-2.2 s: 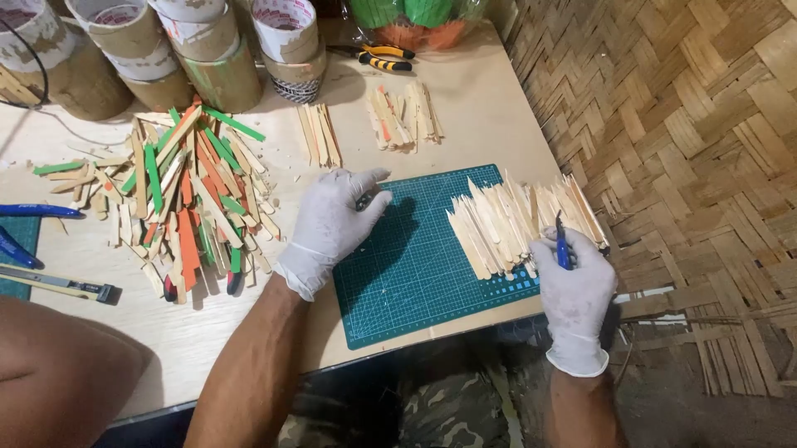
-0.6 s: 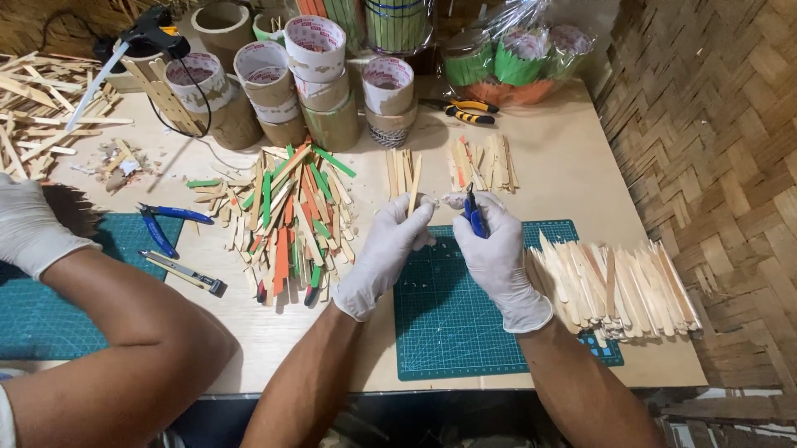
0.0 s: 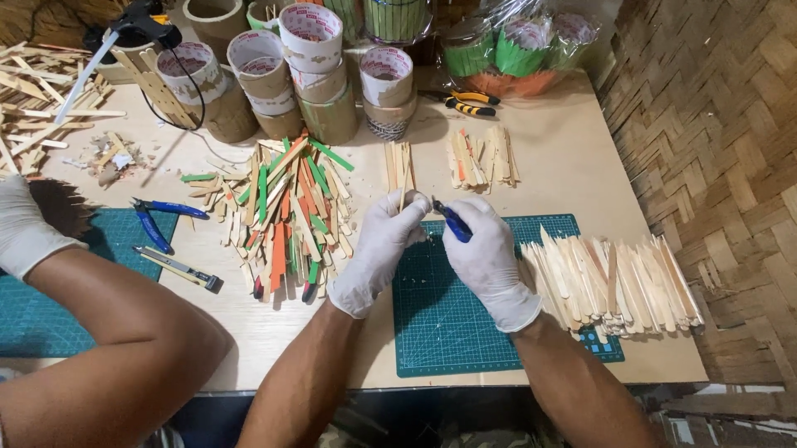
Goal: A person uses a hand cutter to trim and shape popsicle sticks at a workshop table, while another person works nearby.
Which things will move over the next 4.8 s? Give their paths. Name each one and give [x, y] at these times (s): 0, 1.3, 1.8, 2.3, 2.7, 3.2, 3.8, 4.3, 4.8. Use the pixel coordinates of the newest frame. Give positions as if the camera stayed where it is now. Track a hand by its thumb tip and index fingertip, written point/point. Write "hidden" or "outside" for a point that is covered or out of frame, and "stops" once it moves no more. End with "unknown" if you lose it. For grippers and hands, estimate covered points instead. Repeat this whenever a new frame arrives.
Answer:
blue-handled flush cutter: [453, 221] [441, 226] [442, 218] [435, 224] [436, 231] stops
plain pointed popsicle stick: [402, 189] [383, 171] [379, 170] [372, 167] [380, 171] [383, 171] stops
left hand: [427, 207]/[427, 206] [396, 189]/[387, 174] [396, 188]/[390, 191] [390, 184]/[387, 191] [395, 187]/[392, 196] [403, 190]/[398, 198] stops
right hand: [449, 225]/[443, 207] [422, 245]/[414, 228] [430, 218]/[431, 209] [422, 234]/[426, 214] [417, 237]/[425, 216] stops

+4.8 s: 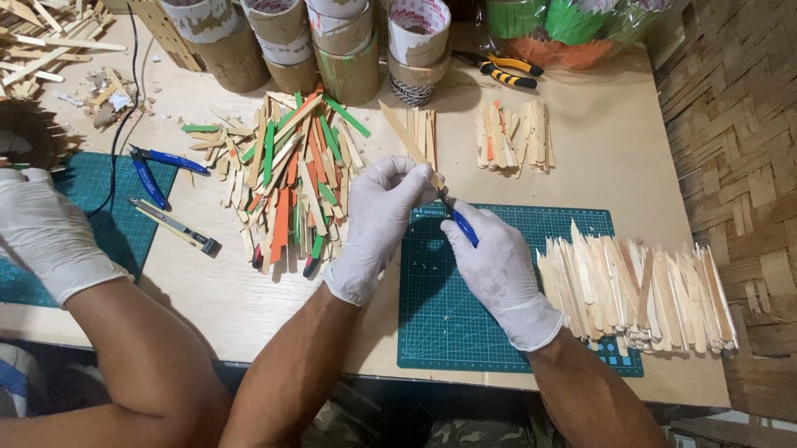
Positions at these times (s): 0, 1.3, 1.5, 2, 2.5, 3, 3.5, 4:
left hand: [426, 169]/[420, 177] [428, 171]/[424, 178] [427, 171]/[423, 178] [429, 170]/[423, 177] [428, 170]/[424, 176] [428, 170]/[424, 176] [437, 171]/[433, 176] [442, 178]/[437, 181]

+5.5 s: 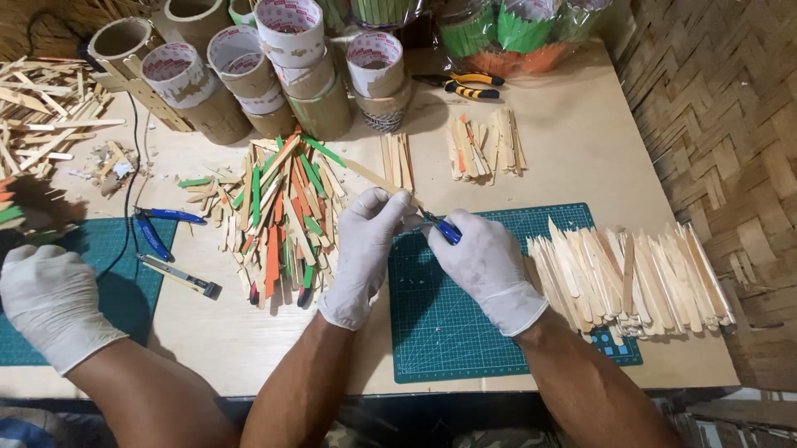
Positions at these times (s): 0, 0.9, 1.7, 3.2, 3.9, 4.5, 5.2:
blue-handled flush cutter: [443, 228] [444, 217] [446, 217] [444, 244] stops
plain pointed popsicle stick: [381, 183] [380, 188] [383, 192] [404, 214] [410, 223] stops
left hand: [409, 194]/[403, 204] [408, 196]/[401, 205] [418, 196]/[411, 207] [404, 218]/[399, 217] [408, 226]/[404, 223] stops
right hand: [434, 228]/[449, 239] [433, 218]/[444, 214] [440, 213]/[461, 222] [429, 243]/[432, 236] [430, 248]/[438, 245] [432, 253]/[438, 240] [430, 254]/[438, 234]

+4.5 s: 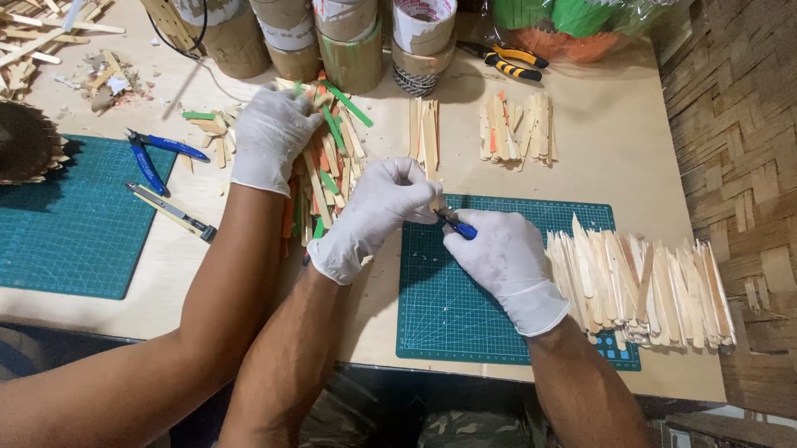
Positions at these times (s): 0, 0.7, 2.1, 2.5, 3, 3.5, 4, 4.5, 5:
blue-handled flush cutter: [458, 225] [459, 228] [461, 230] [461, 230] [459, 230] [459, 230] [459, 227] [461, 223] [467, 199]
plain pointed popsicle stick: [433, 193] [434, 193] [434, 193] [434, 192] [433, 192] [434, 191] [434, 189] [428, 161] [401, 136]
left hand: [432, 195]/[428, 195] [435, 197]/[427, 197] [434, 197]/[430, 197] [439, 196]/[434, 197] [436, 194]/[429, 197] [437, 196]/[432, 198] [437, 193]/[432, 196] [446, 178]/[435, 184] [432, 154]/[427, 161]
right hand: [447, 232]/[453, 220] [445, 233]/[454, 214] [445, 233]/[451, 234] [445, 233]/[453, 236] [442, 232]/[450, 232] [442, 233]/[455, 239] [446, 225]/[461, 237] [451, 229]/[457, 199] [454, 217]/[462, 202]

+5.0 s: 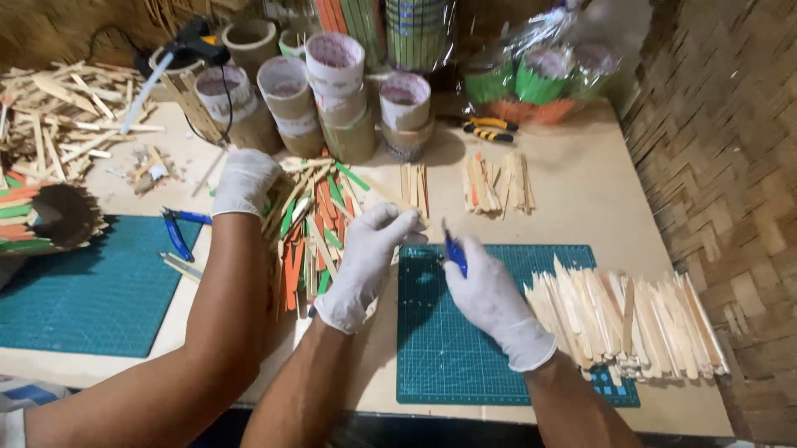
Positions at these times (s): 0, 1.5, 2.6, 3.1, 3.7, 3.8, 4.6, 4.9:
left hand: [419, 214]/[416, 220] [426, 220]/[420, 224] [429, 221]/[421, 225] [431, 224]/[421, 226] [434, 226]/[421, 234] [432, 226]/[420, 235] stops
right hand: [444, 266]/[451, 253] [443, 253]/[448, 246] [443, 252]/[449, 244] [439, 249]/[450, 262] [431, 260]/[450, 256] [433, 257]/[451, 255] [428, 260]/[454, 251] [436, 253]/[453, 248]

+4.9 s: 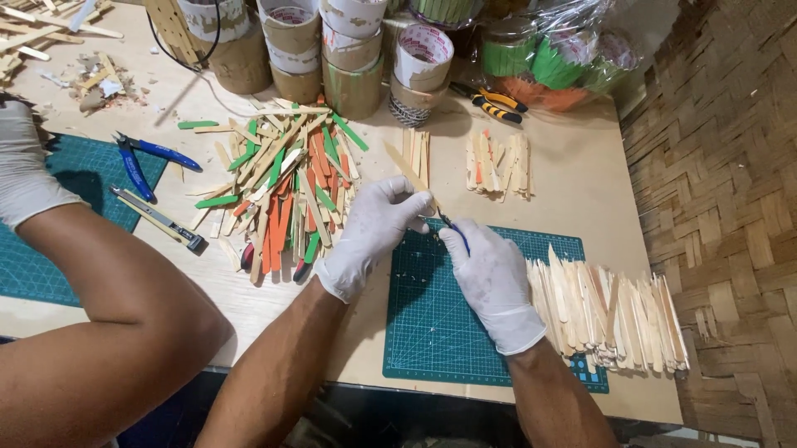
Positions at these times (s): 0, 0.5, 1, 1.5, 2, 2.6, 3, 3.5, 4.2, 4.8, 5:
left hand: [432, 200]/[424, 207] [434, 197]/[425, 204] [429, 191]/[422, 199] [434, 194]/[427, 203] [443, 201]/[434, 205] [445, 201]/[435, 206] [445, 203]/[436, 207] [439, 202]/[435, 207] [439, 204]/[433, 210] [445, 205]/[439, 212] [445, 206]/[439, 212]
right hand: [438, 231]/[452, 227] [439, 227]/[449, 223] [443, 231]/[452, 221] [448, 232]/[453, 218] [449, 234]/[454, 223] [449, 234]/[455, 226] [449, 234]/[455, 228] [450, 234]/[455, 227] [444, 232]/[451, 232] [448, 236]/[456, 242] [454, 235]/[461, 243]

